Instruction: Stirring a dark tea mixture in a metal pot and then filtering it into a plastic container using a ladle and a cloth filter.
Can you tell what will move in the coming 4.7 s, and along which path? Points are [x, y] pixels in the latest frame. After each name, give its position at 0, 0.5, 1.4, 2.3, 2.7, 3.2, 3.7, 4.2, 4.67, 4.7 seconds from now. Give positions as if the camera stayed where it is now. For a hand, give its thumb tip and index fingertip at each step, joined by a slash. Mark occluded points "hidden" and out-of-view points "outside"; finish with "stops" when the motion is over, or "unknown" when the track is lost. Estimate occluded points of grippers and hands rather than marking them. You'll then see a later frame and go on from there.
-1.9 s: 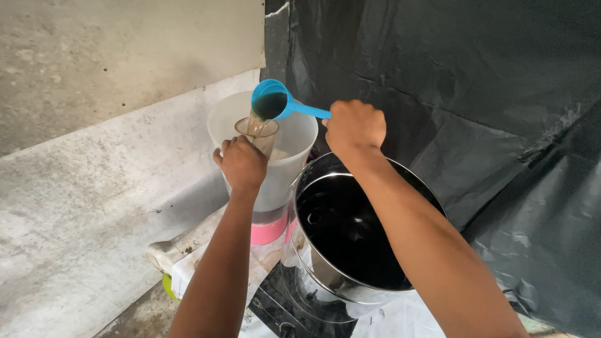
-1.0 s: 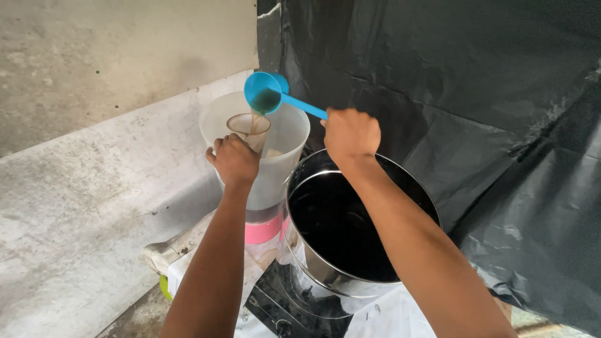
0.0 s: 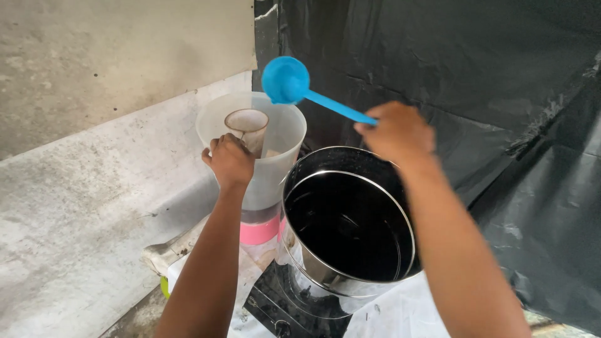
blue plastic ladle: [295, 85] [351, 187] [342, 216] [338, 206] [341, 195] [345, 144] [292, 95] [273, 88] [268, 89] [269, 88]
left hand: [240, 147]/[240, 149] [237, 149]/[239, 151] [238, 147]/[239, 149] [238, 146]/[239, 146] [239, 157]/[241, 151] [252, 147]/[241, 149] [241, 151]/[242, 149] stops
right hand: [363, 125]/[362, 122] [446, 208]/[448, 213] [393, 223]/[405, 239] [401, 223]/[414, 216] [416, 215]/[425, 216] [442, 154]/[449, 166] [353, 96]/[367, 109] [325, 98]/[338, 103] [316, 107]/[329, 108] [316, 107]/[329, 108]

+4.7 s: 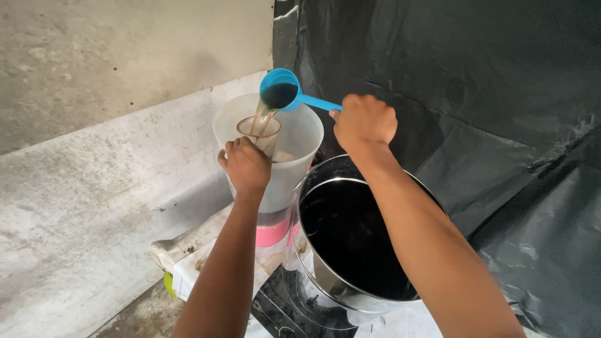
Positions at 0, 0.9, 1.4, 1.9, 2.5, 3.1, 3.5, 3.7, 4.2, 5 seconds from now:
blue plastic ladle: [289, 93] [285, 96] [279, 87] [297, 77] [370, 158] [362, 223] [357, 225] [350, 231] [348, 231] [367, 147]
left hand: [252, 153]/[254, 151] [258, 153]/[255, 152] [261, 152]/[254, 151] [260, 151]/[255, 151] [266, 152]/[254, 151] [252, 152]/[253, 149] [252, 151]/[253, 150] [251, 151]/[253, 150] [252, 152]/[254, 152] [260, 158]/[258, 152]
right hand: [336, 115]/[350, 116] [333, 125]/[345, 126] [336, 122]/[342, 119] [358, 131]/[362, 128] [470, 214]/[467, 219] [432, 242]/[437, 257] [417, 248]/[424, 256] [408, 251]/[416, 253] [427, 253]/[432, 244] [477, 170]/[483, 171]

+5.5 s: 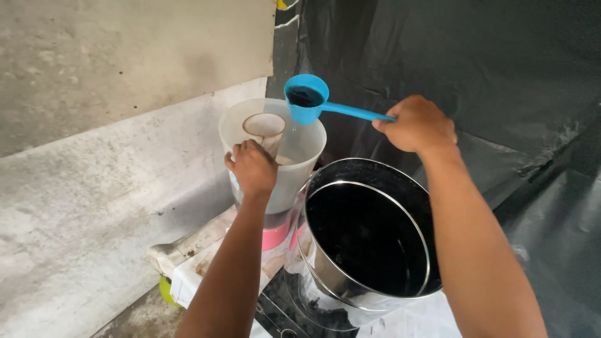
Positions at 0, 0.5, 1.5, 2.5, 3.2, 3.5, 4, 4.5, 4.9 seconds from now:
blue plastic ladle: [314, 101] [298, 96] [285, 102] [306, 94] [320, 125] [320, 130] [317, 135] stops
right hand: [379, 127]/[386, 127] [348, 131]/[354, 126] [337, 138]/[345, 135] [355, 152]/[361, 151] [370, 184]/[372, 184] [371, 185]/[373, 185] [371, 187]/[372, 182] [368, 190]/[372, 184] [367, 192]/[372, 185]

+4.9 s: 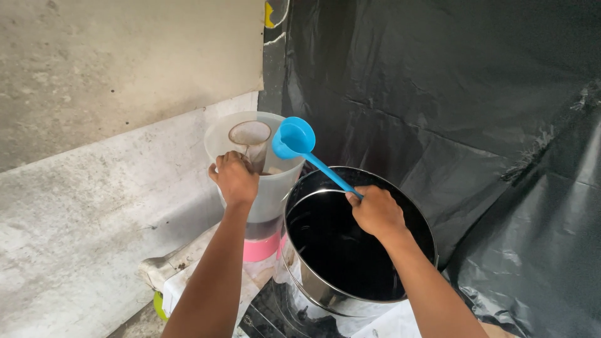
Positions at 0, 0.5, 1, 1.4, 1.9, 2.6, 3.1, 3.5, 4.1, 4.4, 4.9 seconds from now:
blue plastic ladle: [299, 145] [298, 145] [297, 146] [301, 140] [294, 138] [258, 156] [252, 153] [248, 151] [252, 148] [256, 148] [259, 149]
cloth filter with wire rim: [252, 143] [251, 143] [248, 136] [240, 128] [246, 112] [250, 105] [261, 104] [256, 101] stops
left hand: [242, 165]/[244, 163] [242, 161]/[243, 162] [238, 147]/[235, 150] [225, 137]/[226, 139] [228, 114]/[228, 121] [234, 109]/[235, 118] [241, 104]/[242, 111] [237, 104]/[239, 108] [232, 102]/[234, 107] [227, 104]/[231, 109] [224, 106]/[228, 112]
right hand: [348, 198]/[354, 192] [346, 198]/[352, 192] [349, 192]/[355, 188] [349, 192]/[355, 190] [350, 191]/[350, 186] [318, 198]/[318, 187] [304, 188]/[305, 186] [300, 179]/[303, 182] [309, 177]/[306, 185] [315, 174]/[312, 181] [319, 171]/[313, 171]

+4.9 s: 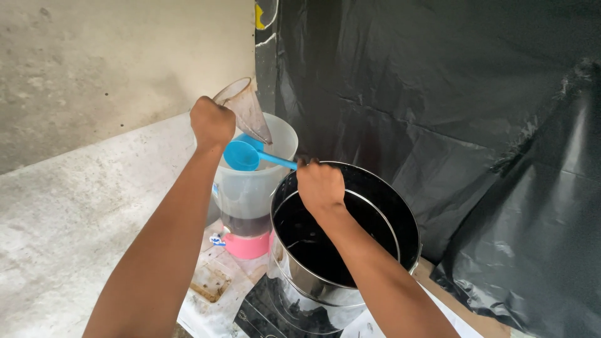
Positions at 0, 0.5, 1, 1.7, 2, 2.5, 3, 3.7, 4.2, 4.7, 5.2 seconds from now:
blue plastic ladle: [251, 153] [250, 154] [255, 154] [259, 150] [260, 150] [261, 150] [267, 152] [267, 153] [266, 156] [265, 158] [270, 158]
cloth filter with wire rim: [244, 107] [238, 109] [239, 111] [242, 113] [242, 114] [241, 114] [248, 115] [245, 119] [246, 122] [249, 127] [251, 133]
left hand: [215, 110]/[219, 116] [206, 115]/[212, 120] [206, 117]/[210, 123] [211, 120]/[213, 125] [212, 122]/[214, 126] [215, 123]/[215, 126] [222, 125]/[224, 129] [221, 128]/[223, 132] [223, 133]/[224, 138] [229, 136]/[230, 142] [230, 142]/[232, 147]
right hand: [311, 173]/[306, 173] [311, 171]/[306, 171] [314, 171]/[309, 169] [321, 170]/[313, 163] [323, 171]/[316, 166] [324, 170]/[318, 169] [329, 170]/[323, 168] [323, 166]/[320, 167] [321, 166]/[320, 175] [317, 165]/[317, 172] [317, 164]/[315, 161]

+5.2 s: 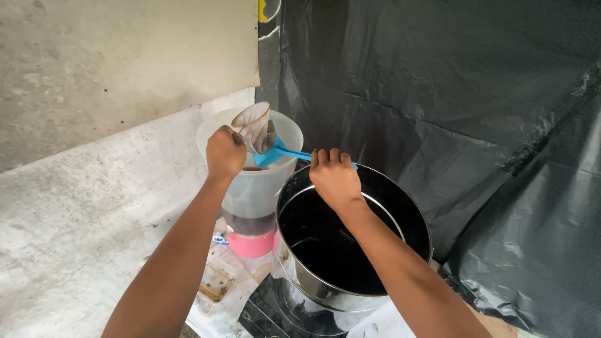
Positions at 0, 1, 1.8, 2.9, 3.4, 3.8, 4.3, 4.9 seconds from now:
left hand: [234, 136]/[236, 141] [240, 143]/[245, 149] stops
right hand: [322, 159]/[320, 155] [320, 161]/[317, 157] [319, 167]/[313, 156] stops

